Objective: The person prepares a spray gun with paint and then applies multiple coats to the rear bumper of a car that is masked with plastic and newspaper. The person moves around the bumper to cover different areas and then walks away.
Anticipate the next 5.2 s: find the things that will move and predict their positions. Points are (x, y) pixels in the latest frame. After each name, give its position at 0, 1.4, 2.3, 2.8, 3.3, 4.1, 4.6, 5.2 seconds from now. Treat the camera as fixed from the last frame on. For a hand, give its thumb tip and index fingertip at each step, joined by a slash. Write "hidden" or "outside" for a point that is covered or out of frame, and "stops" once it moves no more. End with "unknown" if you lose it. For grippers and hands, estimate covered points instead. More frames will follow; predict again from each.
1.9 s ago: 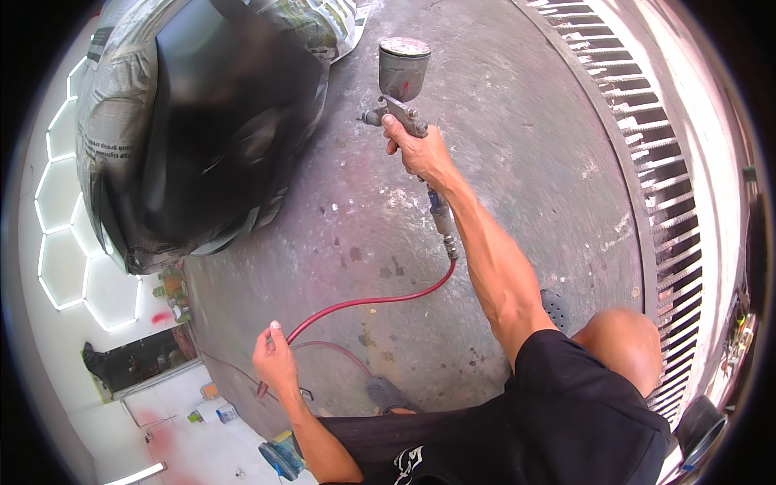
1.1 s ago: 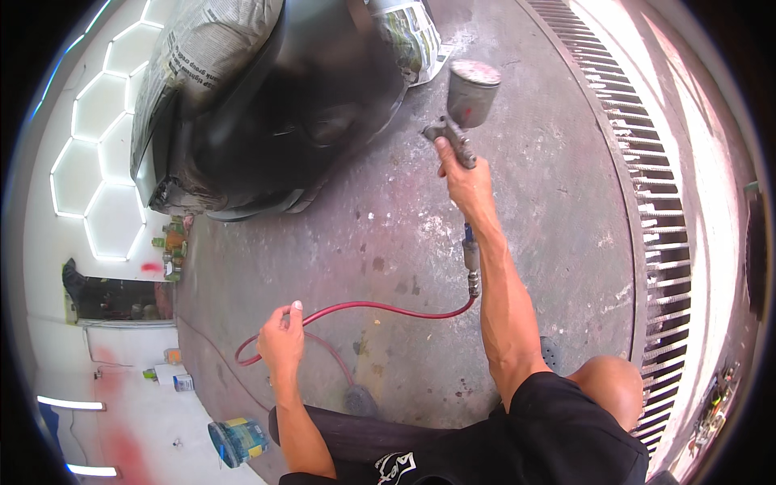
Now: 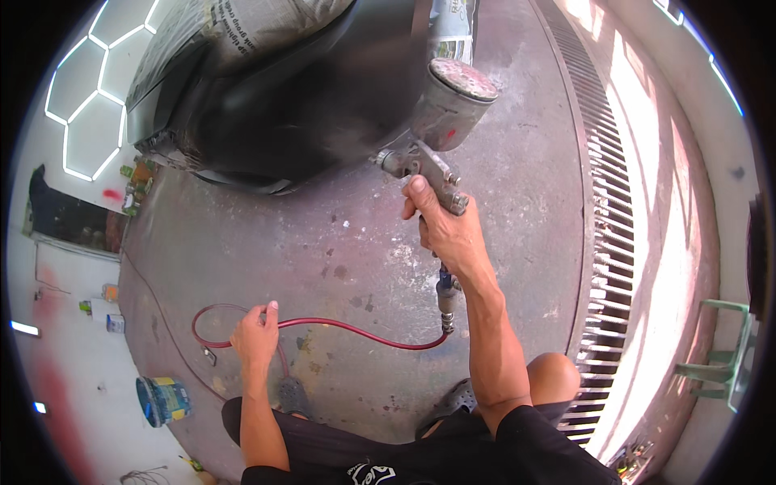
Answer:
metal spray gun with paint cup: (427, 160) (547, 17) (547, 36) (518, 123) (442, 208) (275, 230) (386, 119) outside
red air hose: (333, 323) (394, 289) (374, 310) (369, 357) (314, 334) (316, 319) (341, 379) (445, 382)
round paint-speckled cup lid: (464, 79) outside (579, 11) (540, 94) (490, 164) (297, 174) outside (482, 18)
left hand: (271, 305)/(264, 311) (287, 317)/(285, 327) (251, 342)/(253, 358) (260, 371)/(258, 380) (234, 345)/(228, 353) (250, 338)/(241, 337) (244, 385)/(243, 384) (404, 386)/(381, 391)
right hand: (418, 174)/(414, 197) (528, 11)/(527, 42) (546, 26)/(531, 46) (508, 114)/(501, 137) (428, 206)/(424, 221) (267, 248)/(278, 252) (330, 108)/(389, 175) outside

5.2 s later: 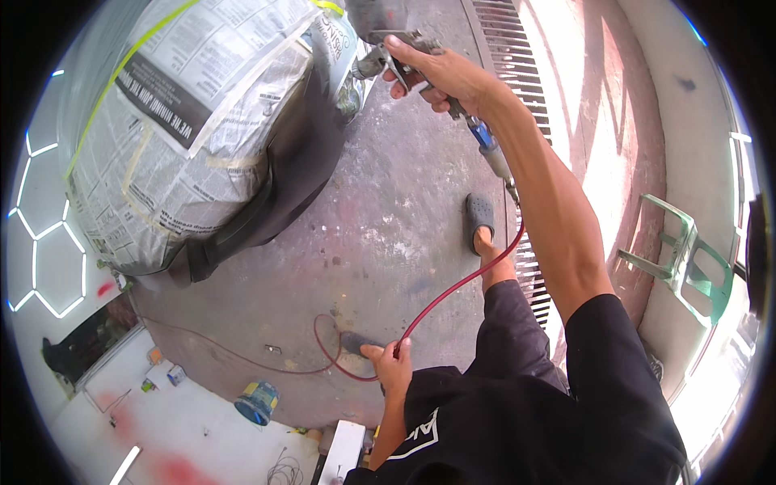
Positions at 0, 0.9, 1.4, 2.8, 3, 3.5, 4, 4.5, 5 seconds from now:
metal spray gun with paint cup: (400, 46) (394, 82) (447, 76) (265, 452) (248, 455) (212, 442) (182, 431) (161, 408) (142, 395)
red air hose: (430, 306) (499, 280) (469, 327) (136, 334) stops
round paint-speckled cup lid: (369, 169) (373, 51) (447, 26) (227, 439) (218, 440) (183, 461) (143, 436) (134, 422) (127, 388)
left hand: (405, 341)/(397, 344) (485, 307)/(480, 318) (457, 352)/(457, 362) (310, 459)/(290, 450) (264, 456)/(255, 453) (224, 443)/(217, 441) (196, 438)/(183, 432) (173, 413)/(165, 407) (146, 395)/(148, 392)
right hand: (382, 43)/(391, 84) (388, 83)/(410, 103) (439, 80)/(445, 96) (272, 472)/(273, 456) outside/(247, 470) (195, 470)/(174, 460) (149, 457)/(140, 449) (140, 423)/(133, 419) (119, 408)/(110, 397)

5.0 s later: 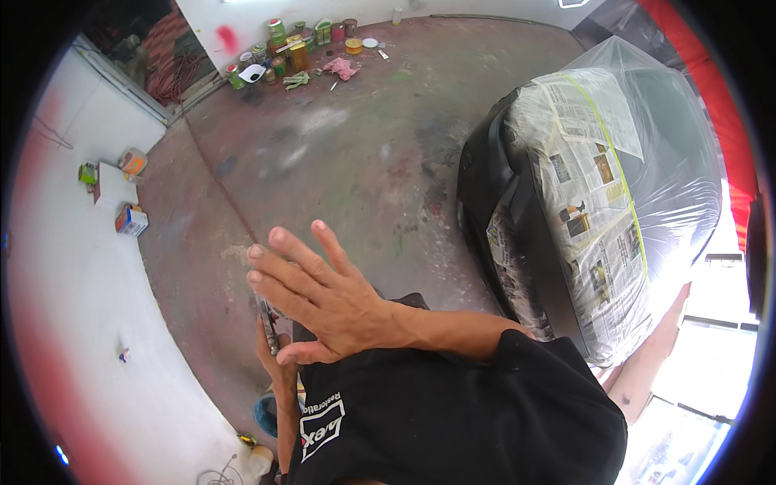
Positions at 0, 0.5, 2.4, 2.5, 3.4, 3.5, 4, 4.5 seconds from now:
metal spray gun with paint cup: (268, 323) (189, 200) (255, 119) (255, 119) (255, 119) hidden hidden hidden
round paint-speckled cup lid: (256, 272) (200, 168) (259, 104) (259, 104) (259, 104) hidden hidden hidden
left hand: (283, 334)/(261, 317) (199, 215)/(197, 205) (225, 147)/(219, 161) (207, 147)/(203, 164) (170, 115)/(172, 124) (167, 107)/(167, 115) (165, 89)/(164, 96) (174, 35)/(173, 41)
right hand: (277, 352)/(255, 274) (232, 152)/(254, 127) (267, 134)/(291, 134) (274, 121)/(296, 125) (186, 75)/(199, 70) (175, 61)/(185, 58) (174, 52)/(177, 57) outside

